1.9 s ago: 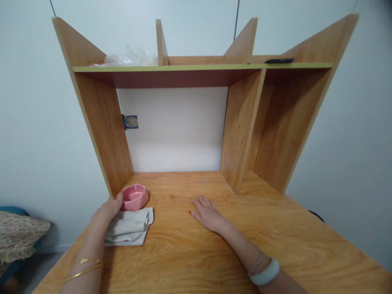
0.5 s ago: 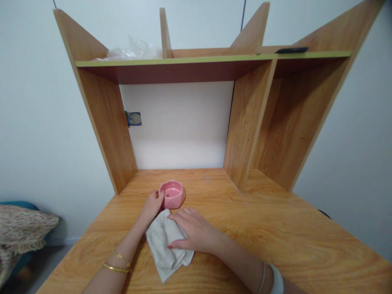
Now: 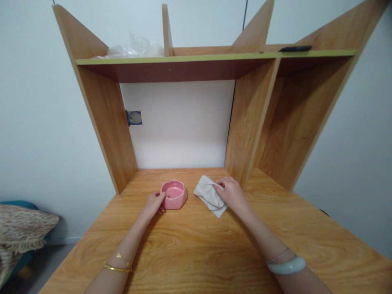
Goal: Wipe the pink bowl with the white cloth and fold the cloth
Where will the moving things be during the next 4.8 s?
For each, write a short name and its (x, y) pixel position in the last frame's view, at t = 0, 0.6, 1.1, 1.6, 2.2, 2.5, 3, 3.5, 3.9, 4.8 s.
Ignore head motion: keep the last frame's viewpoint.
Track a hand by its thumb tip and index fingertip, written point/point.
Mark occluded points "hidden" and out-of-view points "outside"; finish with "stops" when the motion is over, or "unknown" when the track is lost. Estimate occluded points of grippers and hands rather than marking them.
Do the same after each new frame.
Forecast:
pink bowl: (174, 194) (183, 200) (182, 202) (186, 202) (187, 201) (190, 203) stops
left hand: (167, 192)/(168, 198) (170, 194)/(172, 201) (179, 196)/(178, 194) (185, 204)/(181, 194) (184, 203)/(181, 194) (188, 208)/(182, 196) (189, 207)/(183, 196) stops
right hand: (215, 186)/(213, 187) (207, 181)/(204, 180) (193, 200)/(196, 181) (199, 199)/(204, 182) (199, 196)/(201, 181) (200, 195)/(201, 177) stops

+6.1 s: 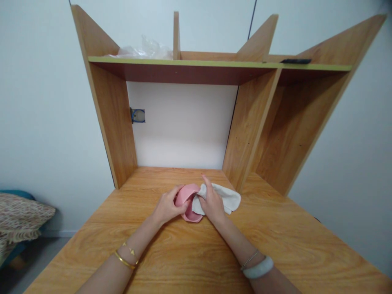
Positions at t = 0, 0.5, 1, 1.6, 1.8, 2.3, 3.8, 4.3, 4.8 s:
pink bowl: (189, 202) (188, 199) (189, 192) (188, 202) (187, 201) (189, 193) (187, 199) (188, 202) (190, 194)
white cloth: (216, 199) (214, 201) (213, 200) (216, 200) (211, 201) (209, 201) (209, 202) stops
left hand: (187, 203)/(186, 188) (189, 198)/(182, 180) (192, 202)/(180, 181) (188, 207)/(185, 183) (187, 204)/(181, 179) (191, 207)/(182, 181) (185, 207)/(183, 179) (186, 212)/(186, 181) (189, 202)/(177, 174)

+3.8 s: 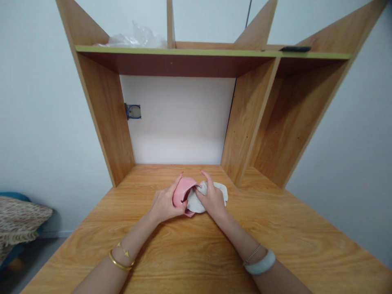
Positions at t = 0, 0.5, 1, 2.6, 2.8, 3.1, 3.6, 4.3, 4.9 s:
pink bowl: (186, 194) (184, 198) (189, 190) (178, 186) (183, 186) (189, 189) (210, 179) (218, 181) (222, 181)
white cloth: (207, 197) (206, 199) (205, 199) (186, 214) (186, 222) (186, 222) (186, 222) (186, 222) (180, 210)
left hand: (184, 203)/(180, 175) (184, 208)/(184, 177) (187, 198)/(175, 170) (168, 181)/(169, 192) (173, 184)/(175, 191) (181, 188)/(178, 182) (185, 196)/(187, 193) (185, 194)/(176, 209) (171, 191)/(169, 194)
right hand: (196, 188)/(202, 172) (195, 191)/(199, 173) (201, 188)/(202, 175) (191, 195)/(190, 197) (191, 189)/(193, 184) (196, 192)/(192, 187) (221, 180)/(219, 172) (216, 180)/(216, 174) (198, 205)/(200, 202)

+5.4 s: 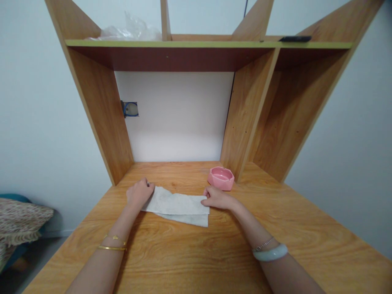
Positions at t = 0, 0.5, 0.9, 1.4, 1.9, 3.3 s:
white cloth: (178, 205) (189, 196) (195, 201) (187, 203) (195, 204) (236, 198)
left hand: (151, 185)/(147, 187) (162, 190)/(160, 194) (177, 198)/(175, 201) (177, 190)/(173, 200) (180, 193)/(177, 199) (180, 199)/(177, 188)
right hand: (205, 202)/(204, 199) (216, 176)/(217, 170) (208, 175)/(207, 165) (192, 190)/(186, 181) (208, 198)/(204, 192) (182, 206)/(184, 193)

